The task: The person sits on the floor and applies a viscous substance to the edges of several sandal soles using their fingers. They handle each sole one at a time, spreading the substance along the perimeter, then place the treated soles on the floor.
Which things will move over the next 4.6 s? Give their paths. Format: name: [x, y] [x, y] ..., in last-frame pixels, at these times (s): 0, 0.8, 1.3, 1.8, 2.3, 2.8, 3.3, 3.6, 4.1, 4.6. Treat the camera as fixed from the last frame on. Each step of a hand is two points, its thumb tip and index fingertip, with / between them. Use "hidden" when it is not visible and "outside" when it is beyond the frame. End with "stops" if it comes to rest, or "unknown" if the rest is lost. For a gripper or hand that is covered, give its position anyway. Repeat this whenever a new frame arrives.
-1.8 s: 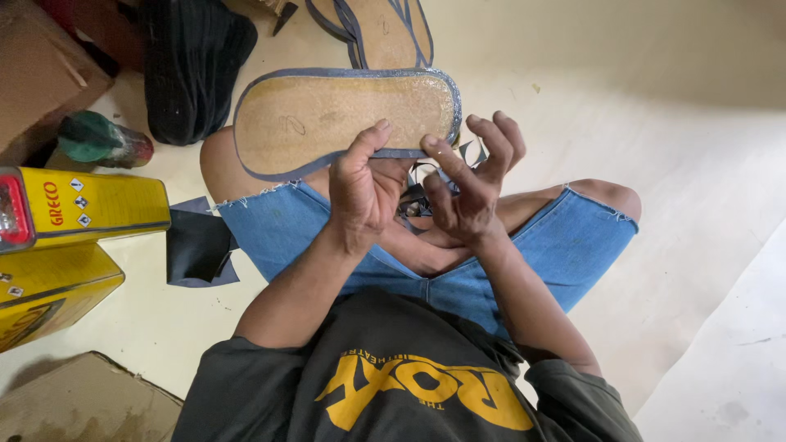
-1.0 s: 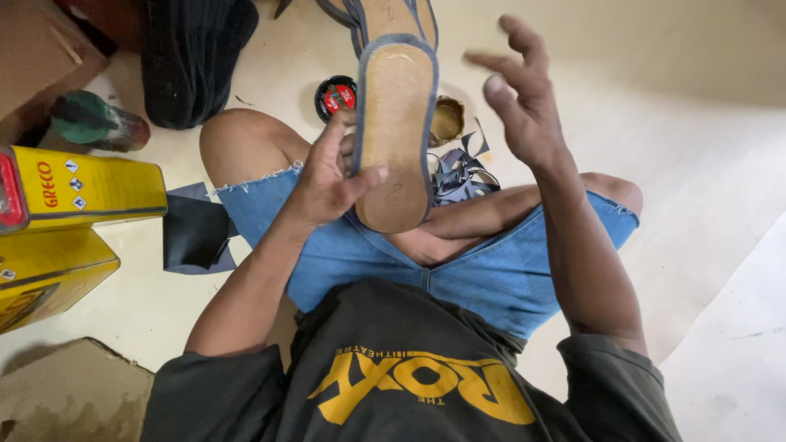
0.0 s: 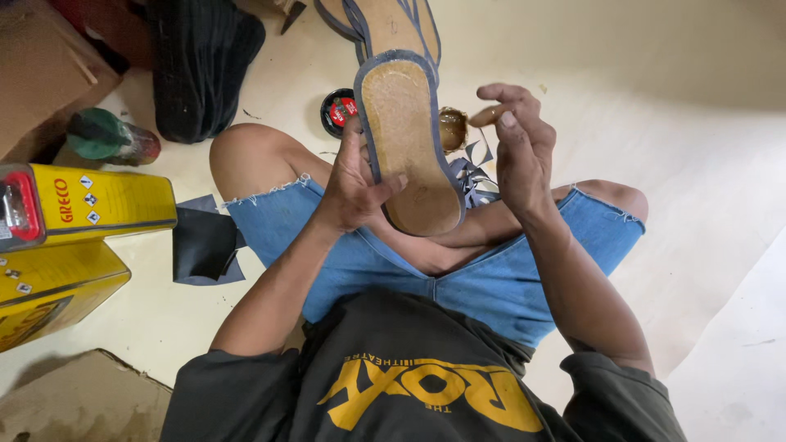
tan sandal sole with grey edging: [407, 145] [396, 137] [436, 177] [423, 153] [401, 129] [397, 130] [388, 131] [386, 128] [432, 181] [416, 164]
left hand: [404, 174]/[375, 111] [390, 156]/[353, 93] [425, 206]/[423, 138] [419, 186]/[396, 108] [393, 150]/[358, 89] [381, 131]/[344, 108] [373, 136]/[339, 129] [369, 132]/[336, 107] [421, 200]/[416, 115] [408, 161]/[394, 89]
right hand: [507, 117]/[470, 118] [492, 201]/[456, 179] [502, 110]/[452, 77] [491, 157]/[468, 106] [496, 199]/[465, 162] [476, 217]/[494, 159] [498, 190]/[489, 131] [557, 199]/[519, 180] [501, 150]/[443, 109] [444, 180]/[437, 158]

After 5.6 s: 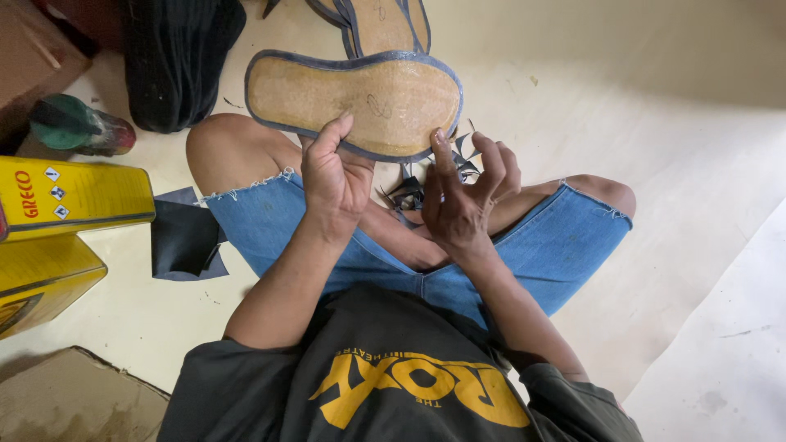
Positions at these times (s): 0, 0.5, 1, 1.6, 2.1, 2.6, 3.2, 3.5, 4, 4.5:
tan sandal sole with grey edging: [354, 103] [361, 113] [394, 185] [401, 166] [381, 150] [372, 153] [370, 154] [391, 179] [407, 195] [416, 155]
left hand: [348, 111]/[322, 95] [366, 132]/[353, 106] [405, 198]/[416, 149] [409, 175]/[408, 137] [388, 158]/[373, 116] [371, 166]/[370, 126] [372, 164]/[371, 122] [396, 186]/[401, 158] [413, 210]/[433, 168] [423, 147]/[415, 109]
right hand: [433, 165]/[431, 134] [442, 129]/[514, 50] [431, 153]/[465, 39] [427, 196]/[444, 110] [411, 192]/[418, 104] [506, 81]/[462, 31] [443, 144]/[447, 103] [482, 124]/[472, 140] [514, 120]/[468, 127] [472, 205]/[475, 140]

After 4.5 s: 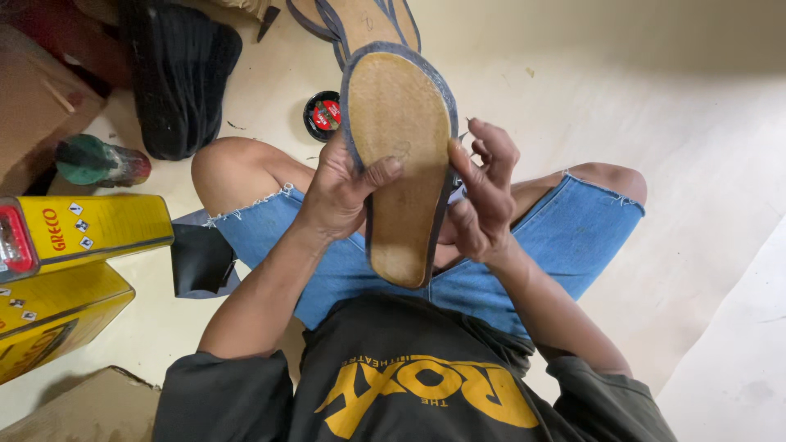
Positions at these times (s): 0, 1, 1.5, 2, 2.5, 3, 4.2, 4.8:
tan sandal sole with grey edging: [399, 162] [396, 189] [366, 117] [379, 134] [391, 147] [323, 105] [411, 175] [368, 128]
left hand: [405, 155]/[394, 117] [393, 196]/[404, 149] [375, 134]/[359, 95] [384, 157]/[379, 112] [392, 175]/[395, 125] [346, 108]/[322, 98] [418, 195]/[417, 149] [369, 132]/[342, 94]
right hand: [457, 207]/[454, 142] [479, 173]/[419, 137] [402, 204]/[434, 158] [405, 160]/[399, 103] [432, 118]/[421, 74] [431, 168]/[398, 153] [423, 177]/[442, 88] [441, 254]/[441, 169]

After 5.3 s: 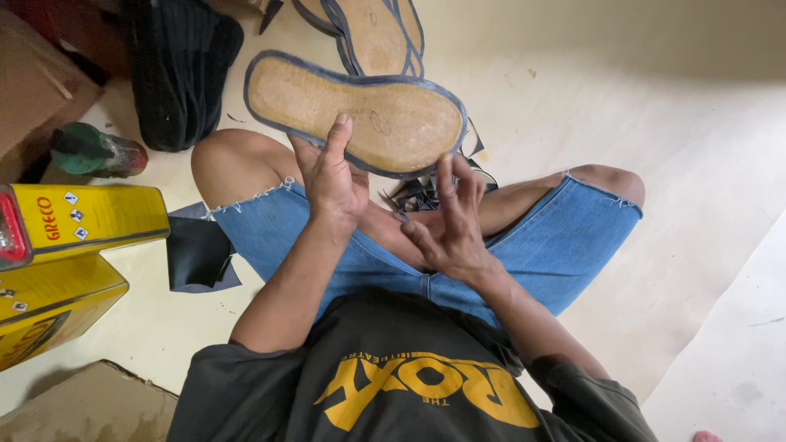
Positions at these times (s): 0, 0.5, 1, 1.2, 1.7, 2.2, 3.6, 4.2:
tan sandal sole with grey edging: [356, 114] [416, 191] [378, 117] [362, 99] [416, 81] outside outside outside
tan sandal sole with grey edging: [375, 34] [375, 34] [375, 34] [375, 34] [375, 34] [375, 34] [375, 34] [343, 15]
left hand: [342, 115]/[307, 103] [412, 191]/[417, 129] [366, 110]/[345, 84] [343, 97]/[317, 89] [409, 101]/[390, 76] [477, 58]/[467, 24] [398, 71]/[358, 4] [401, 45]/[356, 9]
right hand: [403, 225]/[443, 158] [459, 117]/[429, 79] [471, 159]/[447, 140] [459, 160]/[435, 133] [453, 162]/[504, 78] [556, 103]/[578, 82] [511, 100]/[510, 91] [501, 112]/[507, 102]

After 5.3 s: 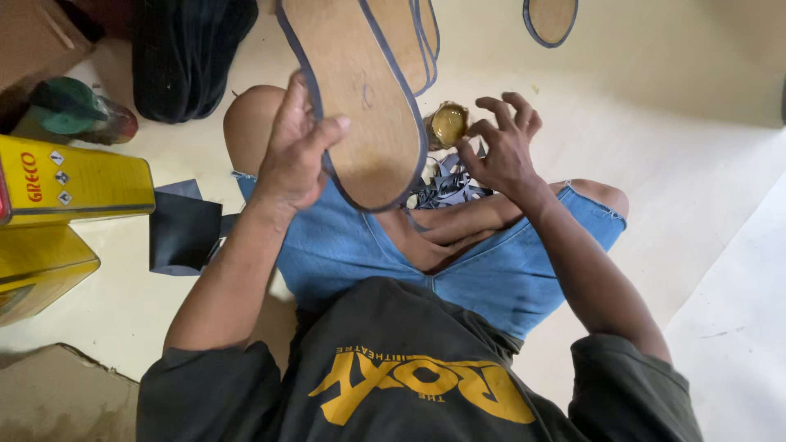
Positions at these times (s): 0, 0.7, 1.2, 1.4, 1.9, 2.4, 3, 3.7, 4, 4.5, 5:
tan sandal sole with grey edging: [356, 93] [489, 139] [482, 129] [472, 104] [444, 82] [482, 93] [529, 137] [504, 135] [522, 168] [513, 157] [483, 124]
left hand: [346, 118]/[329, 71] [439, 179]/[440, 116] [437, 180]/[432, 113] [424, 158]/[412, 76] [407, 106]/[371, 72] [430, 100]/[422, 83] [455, 170]/[457, 114] [442, 174]/[451, 112] [453, 216]/[470, 136] [439, 206]/[455, 135] [408, 144]/[415, 96]
right hand: [457, 142]/[472, 137] [544, 102]/[497, 80] [519, 121]/[482, 86] [507, 149]/[478, 103] [494, 170]/[508, 113] [461, 175]/[479, 141] [501, 159]/[511, 103] [463, 212]/[472, 184] [489, 136]/[512, 80] [495, 118]/[483, 94] [498, 168]/[464, 168]

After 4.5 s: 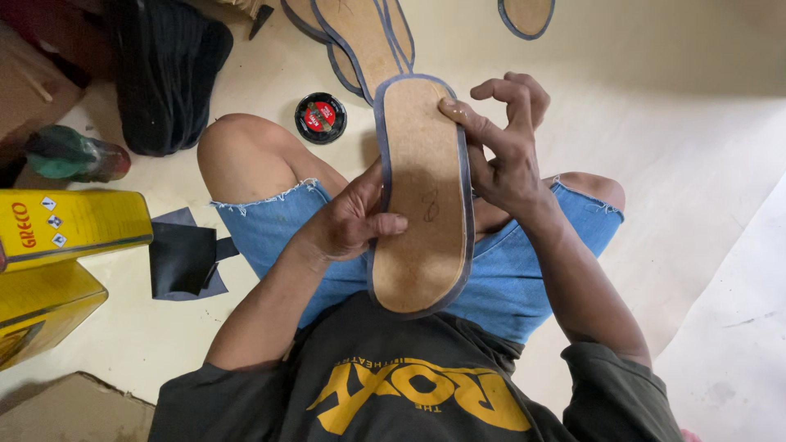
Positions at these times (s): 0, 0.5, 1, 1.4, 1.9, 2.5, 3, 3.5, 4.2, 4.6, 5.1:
tan sandal sole with grey edging: [421, 194] [393, 164] [395, 150] [368, 113] [353, 103] [402, 150] [347, 143] [363, 143] [389, 148] [367, 127] [368, 121]
left hand: [412, 222]/[421, 149] [373, 164]/[379, 113] [375, 151]/[371, 100] [351, 122]/[338, 86] [345, 111]/[316, 82] [259, 157]/[322, 121] [348, 181]/[314, 123] [375, 178]/[331, 112] [396, 190]/[355, 119] [375, 155]/[319, 96] [364, 127]/[323, 101]
right hand: [463, 127]/[443, 105] [466, 179]/[433, 182] [442, 164]/[427, 150] [448, 155]/[435, 141] [439, 155]/[430, 128] [482, 118]/[552, 25] [406, 154]/[423, 147] [442, 144]/[451, 120] [462, 123]/[434, 78] [426, 183]/[407, 132] [450, 203]/[445, 153]

